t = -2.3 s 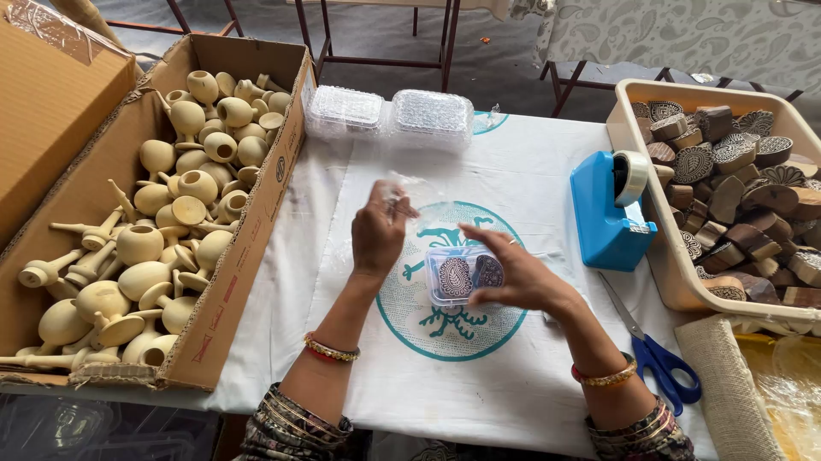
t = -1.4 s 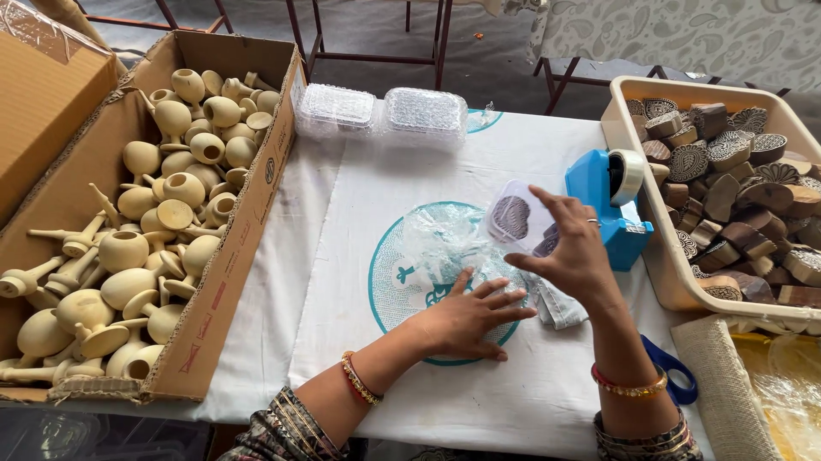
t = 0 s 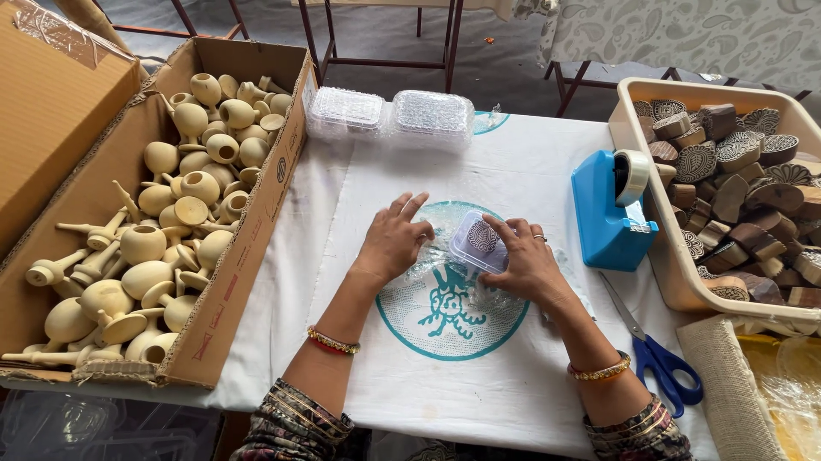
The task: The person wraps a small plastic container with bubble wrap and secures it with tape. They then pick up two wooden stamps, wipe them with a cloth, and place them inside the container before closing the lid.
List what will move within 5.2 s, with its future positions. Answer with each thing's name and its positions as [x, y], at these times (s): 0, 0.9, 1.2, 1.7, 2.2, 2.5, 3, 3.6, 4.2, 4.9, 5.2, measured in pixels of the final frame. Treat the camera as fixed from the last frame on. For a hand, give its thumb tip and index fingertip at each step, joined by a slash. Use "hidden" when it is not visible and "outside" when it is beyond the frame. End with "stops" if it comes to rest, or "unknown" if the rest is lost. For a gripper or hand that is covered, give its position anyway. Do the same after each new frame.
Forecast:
small clear plastic container with wooden stamps: [485, 243] [494, 235] [493, 236] [468, 248] [462, 255] [463, 253] [469, 260] [469, 261] [467, 270] [457, 268] [456, 268]
clear bubble wrap sheet: [434, 256] [431, 280] [441, 287] [451, 315] [444, 308] [436, 306] [430, 307] [473, 256] [475, 261] stops
left hand: [421, 231]/[429, 236] [407, 316]/[431, 302] [427, 352]/[463, 289] [435, 374]/[483, 301] [431, 272]/[444, 269] [418, 273]/[443, 241] [376, 263]/[432, 242] [445, 253]/[431, 247] [437, 242]/[424, 245] [425, 237]/[423, 235] [422, 238]/[422, 236]
right hand: [483, 288]/[485, 220] [479, 270]/[502, 215] [481, 271]/[501, 215] [457, 287]/[470, 222] [448, 301]/[462, 235] [456, 284]/[464, 228] [473, 377]/[443, 349] [526, 280]/[563, 240] [523, 276]/[582, 229] [500, 332]/[529, 245] [545, 295]/[535, 256]

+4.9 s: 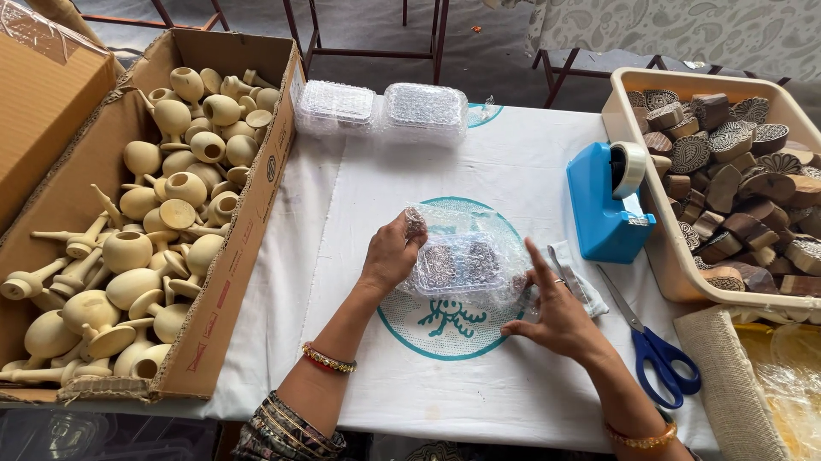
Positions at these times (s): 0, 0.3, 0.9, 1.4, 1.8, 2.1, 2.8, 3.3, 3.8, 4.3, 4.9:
left hand: [424, 235]/[422, 232] [421, 235]/[420, 234] [424, 234]/[427, 230] [488, 274]/[502, 234] [500, 294]/[504, 253] [499, 295]/[515, 263] [545, 276]/[528, 277] [538, 283]/[528, 282] [554, 272]/[550, 259] [530, 256]/[537, 253] [463, 198]/[468, 189]
right hand: [503, 329]/[530, 240] [547, 290]/[536, 251] [539, 274]/[534, 277] [506, 277]/[506, 267] [553, 243]/[552, 245] [569, 247]/[568, 248] [554, 254]/[554, 251] [661, 221]/[672, 227] [544, 265]/[554, 251] [533, 266]/[533, 259] [591, 217]/[596, 224]

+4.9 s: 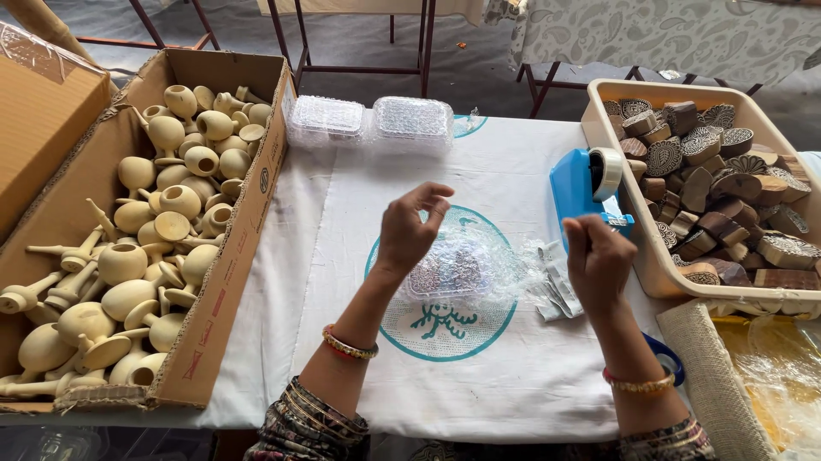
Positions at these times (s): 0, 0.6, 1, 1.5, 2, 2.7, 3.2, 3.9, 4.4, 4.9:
small clear plastic container with wooden stamps: [446, 271] [446, 271] [451, 277] [466, 284] [466, 286] stops
clear bubble wrap sheet: [455, 264] [446, 259] [452, 269] [457, 274] [460, 275] [455, 277] [468, 280] stops
left hand: [447, 202]/[451, 193] [423, 243]/[413, 242] [439, 259]/[423, 239] [439, 239]/[430, 233] [431, 249]/[418, 215] [416, 249]/[416, 236] [475, 285]/[476, 260] [453, 269]/[470, 248] [460, 269]/[466, 246] [453, 248]/[452, 247]
right hand: [568, 217]/[573, 224] [465, 251]/[459, 224] [471, 247]/[478, 242] [467, 255]/[469, 238] [466, 261]/[464, 247] [468, 250]/[463, 241] [478, 243]/[475, 240] [485, 243]/[483, 241] [488, 246]/[484, 235] [480, 246]/[476, 228]

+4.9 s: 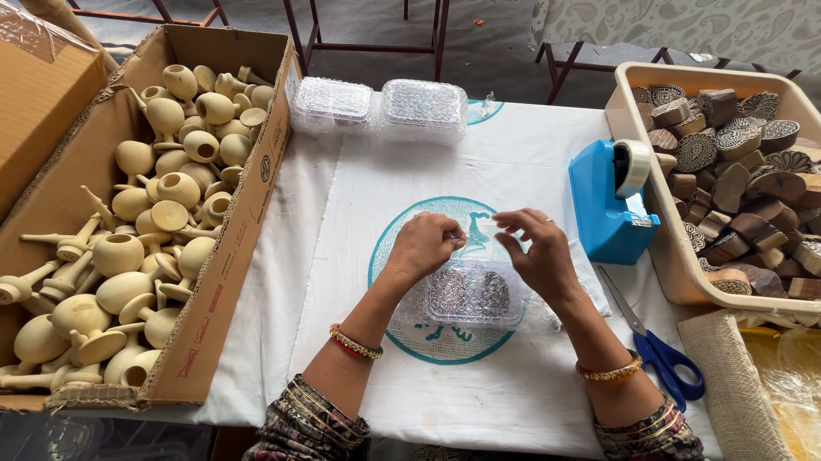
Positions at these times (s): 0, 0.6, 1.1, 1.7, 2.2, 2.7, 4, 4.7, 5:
small clear plastic container with wooden stamps: [472, 295] [472, 295] [472, 295] [474, 310] [476, 318] [476, 307] [472, 305] [485, 301] [480, 301]
clear bubble wrap sheet: [475, 283] [478, 283] [477, 284] [484, 301] [486, 311] [486, 305] [472, 305] [481, 299] [478, 300]
left hand: [461, 246]/[461, 244] [481, 256]/[479, 235] [482, 277]/[479, 234] [507, 291]/[495, 269] [505, 302]/[498, 285] [495, 275]/[493, 225] [442, 345]/[447, 287] [522, 341]/[526, 279] [518, 348]/[522, 296]
right hand: [490, 246]/[487, 226] [502, 225]/[503, 226] [491, 240]/[496, 241] [497, 234]/[501, 233] [499, 233]/[502, 233] [498, 252]/[502, 251] [514, 334]/[511, 309] [550, 289]/[549, 288] [548, 311]/[542, 305]

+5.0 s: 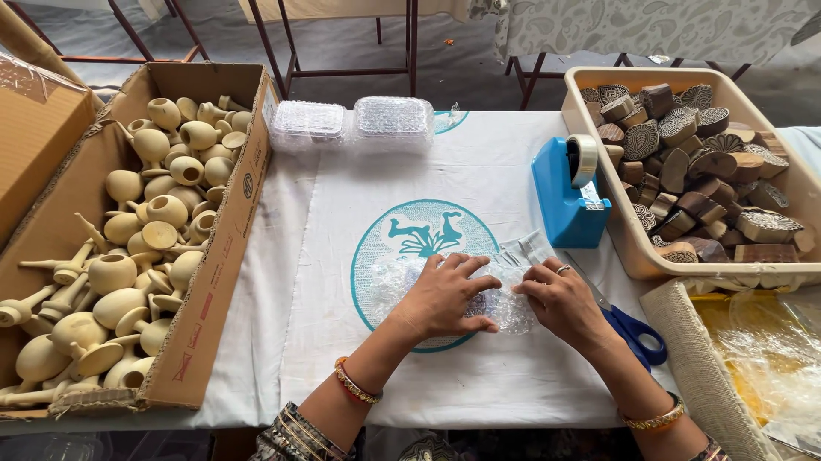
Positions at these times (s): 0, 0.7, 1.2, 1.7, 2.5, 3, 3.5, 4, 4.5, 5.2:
small clear plastic container with wooden stamps: [457, 291] [458, 287] [461, 285] [448, 276] [438, 270] [437, 271] [436, 269] stops
clear bubble wrap sheet: [457, 291] [448, 285] [456, 284] [446, 276] [430, 264] [437, 271] [438, 270] [429, 268] stops
left hand: [496, 331]/[497, 283] [492, 317]/[498, 261] [474, 273]/[464, 231] [404, 266]/[404, 257] [436, 288]/[432, 263] [486, 338]/[449, 280] [470, 322]/[480, 301] [453, 291]/[456, 282] [464, 281]/[457, 288] [453, 272]/[456, 277]
right hand: [523, 296]/[517, 291] [501, 276]/[499, 254] [482, 274]/[486, 251] [478, 276]/[486, 238] [464, 306]/[441, 298] [499, 292]/[480, 249] [506, 285]/[484, 273] [486, 288]/[490, 279] [474, 287]/[484, 283] [462, 280]/[469, 269]

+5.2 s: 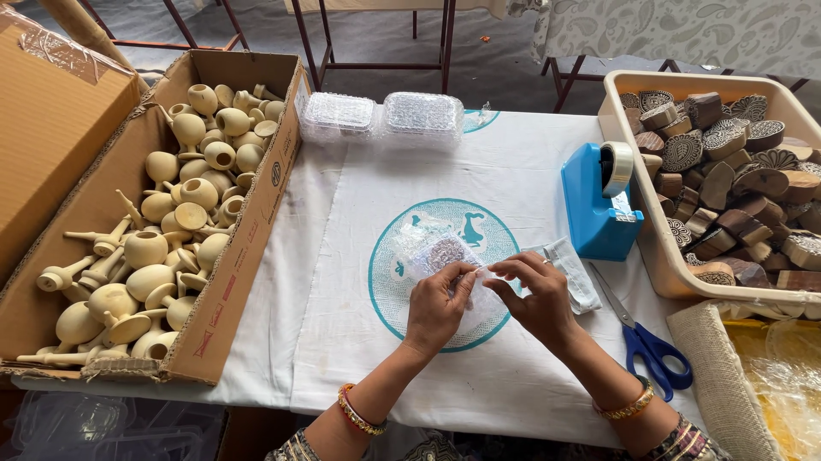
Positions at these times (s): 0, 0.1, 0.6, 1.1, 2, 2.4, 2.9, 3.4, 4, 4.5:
left hand: [474, 273]/[478, 279] [476, 274]/[480, 278] [481, 282]/[479, 284] [481, 279]/[477, 286] [500, 320]/[486, 288] [493, 317]/[492, 306] [486, 298]/[483, 290] [467, 301]/[458, 242] [480, 308]/[471, 271] [472, 281]/[464, 281]
right hand: [484, 282]/[491, 271] [478, 283]/[486, 267] [482, 280]/[486, 276] [492, 266]/[487, 269] [500, 281]/[501, 279] [496, 278]/[495, 275] [481, 310]/[473, 263] [479, 284]/[470, 251] [476, 282]/[478, 268] [478, 279]/[485, 269]

